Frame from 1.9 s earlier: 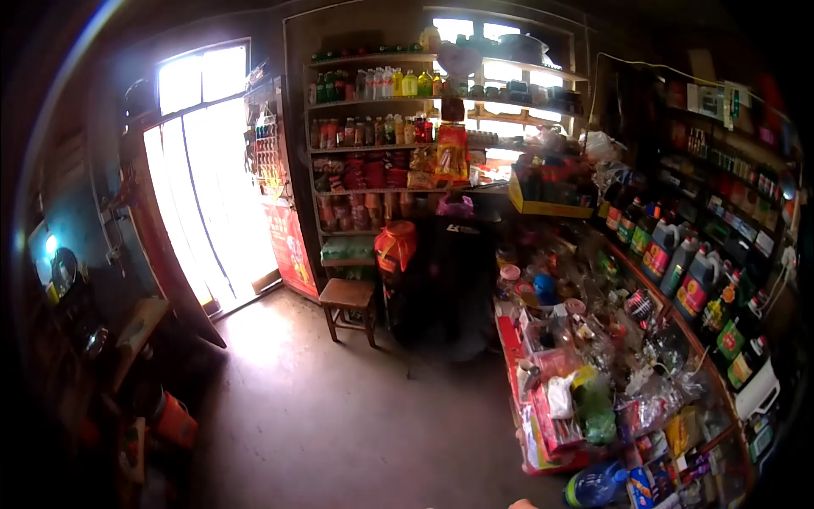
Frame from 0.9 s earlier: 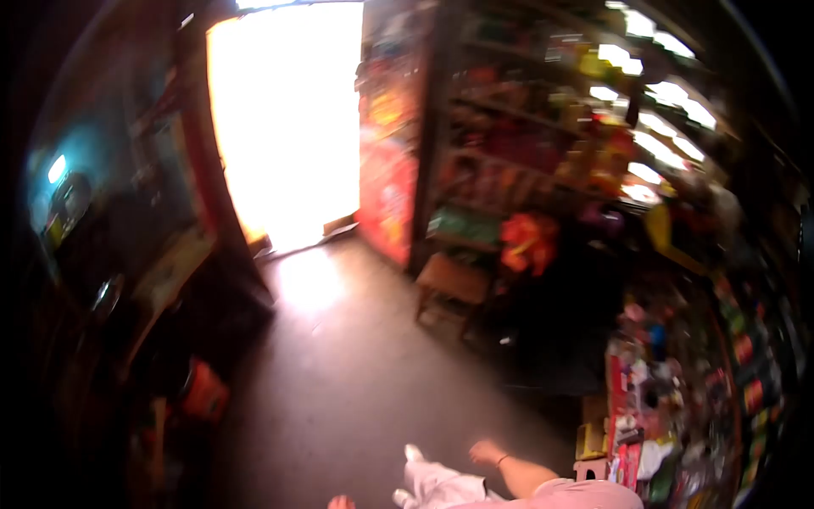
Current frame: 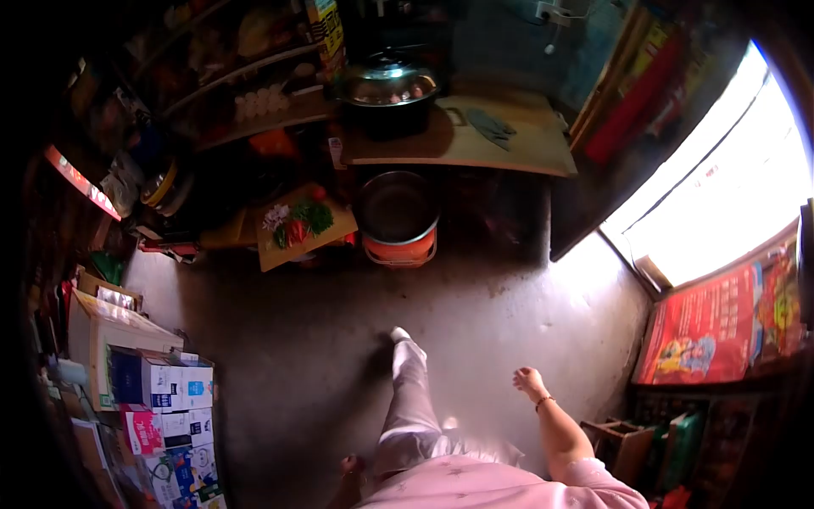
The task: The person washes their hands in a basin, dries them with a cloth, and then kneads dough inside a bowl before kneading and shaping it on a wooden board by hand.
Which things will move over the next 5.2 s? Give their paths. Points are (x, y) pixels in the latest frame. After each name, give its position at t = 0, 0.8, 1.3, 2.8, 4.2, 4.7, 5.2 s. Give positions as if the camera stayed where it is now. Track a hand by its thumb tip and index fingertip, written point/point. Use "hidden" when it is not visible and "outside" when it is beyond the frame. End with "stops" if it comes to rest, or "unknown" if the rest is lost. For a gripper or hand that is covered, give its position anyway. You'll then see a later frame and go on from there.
left hand: (352, 446)/(361, 453) (386, 224)/(392, 225) (397, 210)/(403, 210) (399, 208)/(398, 210) (405, 210)/(406, 208) (401, 209)/(401, 209) (393, 205)/(400, 200)
right hand: (515, 374)/(513, 376) (404, 212)/(404, 212) (401, 220)/(404, 220) (400, 197)/(403, 197) (388, 212)/(387, 215) (408, 203)/(406, 206) (390, 208)/(392, 212)

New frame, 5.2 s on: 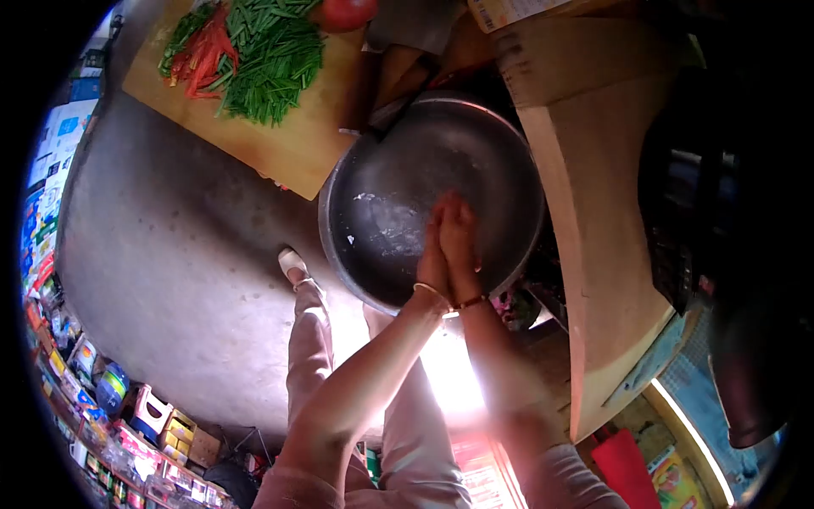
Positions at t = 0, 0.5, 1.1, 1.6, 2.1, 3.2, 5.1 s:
left hand: (440, 221)/(460, 225) (413, 207)/(429, 211) (451, 208)/(457, 208) (429, 208)/(441, 209) (456, 234)/(461, 223) (432, 233)/(420, 202) unknown
right hand: (430, 203)/(425, 207) (434, 232)/(431, 216) (432, 217)/(426, 219) (456, 220)/(447, 215) (411, 245)/(410, 233) (449, 241)/(462, 215) unknown

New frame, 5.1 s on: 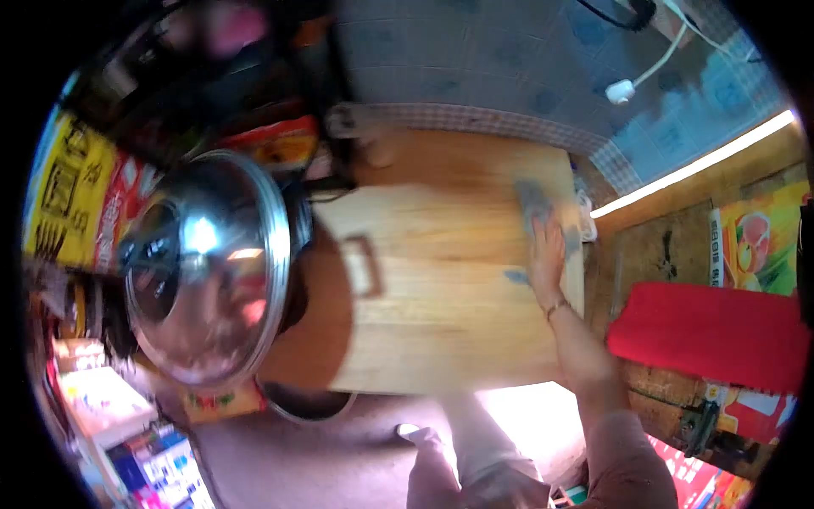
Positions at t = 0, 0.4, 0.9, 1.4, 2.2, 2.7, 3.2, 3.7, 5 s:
grey-blue cloth: hidden (412, 395) (296, 487) (269, 507) outside outside outside (407, 460) (302, 349)

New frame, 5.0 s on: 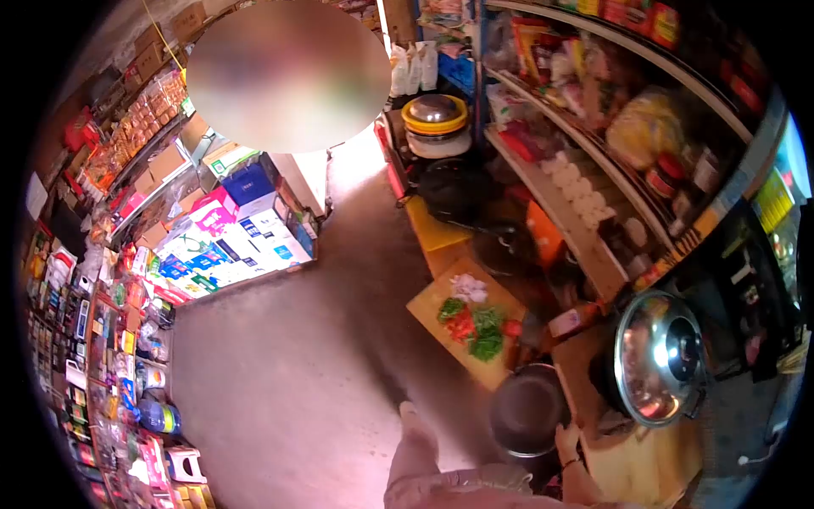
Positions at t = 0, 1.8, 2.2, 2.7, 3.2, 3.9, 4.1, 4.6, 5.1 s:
yellow plastic bowl: (434, 117) (427, 84) (422, 109) (370, 357) outside outside outside outside (654, 501)
small steel bowl: (434, 108) (429, 88) (413, 151) (372, 350) outside outside outside outside (692, 482)
white dough ball: hidden hidden hidden hidden hidden hidden hidden (602, 503) (623, 496)
left hand: outside (409, 120)/(412, 117) (428, 184)/(432, 186) (407, 339)/(414, 338) (441, 481)/(452, 484) outside unknown
right hand: (565, 423)/(576, 413) (343, 272)/(339, 273) (325, 319)/(328, 330) (332, 402)/(349, 424) outside outside unknown

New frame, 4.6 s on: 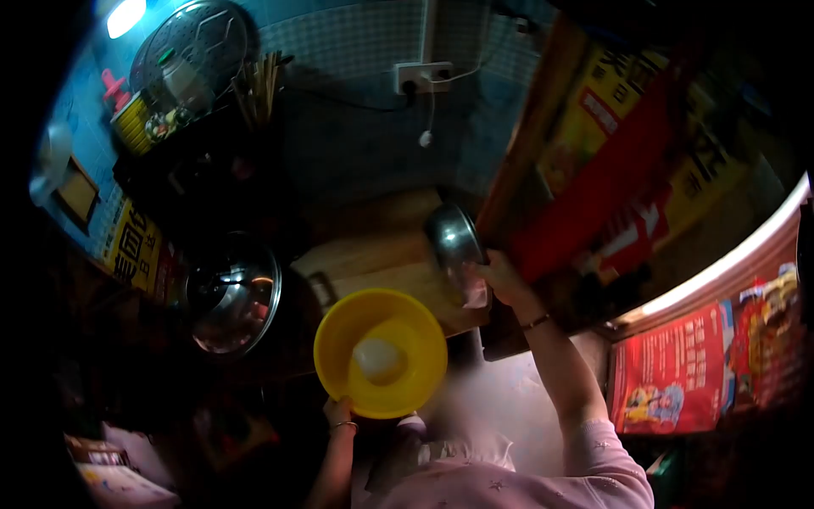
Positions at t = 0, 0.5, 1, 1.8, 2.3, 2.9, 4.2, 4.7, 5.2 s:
yellow plastic bowl: (380, 352) (385, 323) (392, 297) (387, 296) (383, 288) (389, 294) (390, 291) stops
small steel bowl: (458, 255) (427, 215) (420, 211) stops
white dough ball: (376, 359) (385, 327) (388, 295) (391, 303) (385, 301) (380, 303) (393, 298) (404, 309) (391, 295)
left hand: (347, 395)/(345, 389) (363, 369)/(361, 364) (356, 325)/(344, 327) (345, 299)/(335, 298) (344, 295)/(341, 295) stops
right hand: (463, 268)/(457, 261) (427, 245)/(428, 245) (390, 306)/(378, 281) (371, 282)/(382, 282) (360, 297)/(364, 296) (356, 294)/(367, 296) (374, 304)/(379, 303) (382, 317)/(385, 313) (363, 294)/(370, 294)

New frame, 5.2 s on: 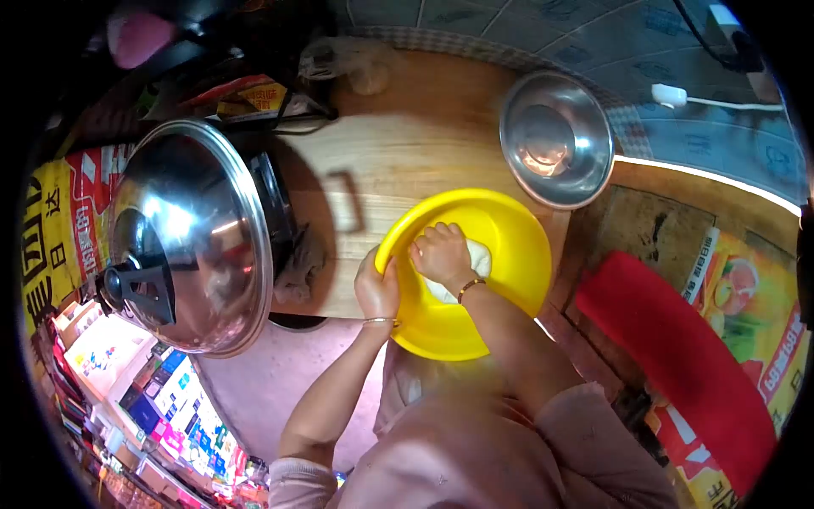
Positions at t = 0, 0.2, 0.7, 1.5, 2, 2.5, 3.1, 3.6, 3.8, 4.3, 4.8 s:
white dough ball: (458, 270) (459, 265) (485, 294) (457, 267) (465, 287) (460, 265) (481, 291) (471, 272) (469, 269) (500, 295) (478, 275)
right hand: (415, 246)/(425, 249) (409, 244)/(420, 245) (446, 299)/(456, 296) (407, 250)/(414, 249) (429, 254)/(438, 253) (417, 235)/(425, 237) (440, 292)/(450, 290) (423, 264)/(431, 264) (418, 260)/(431, 263) (452, 311)/(465, 303) (430, 274)/(437, 273)

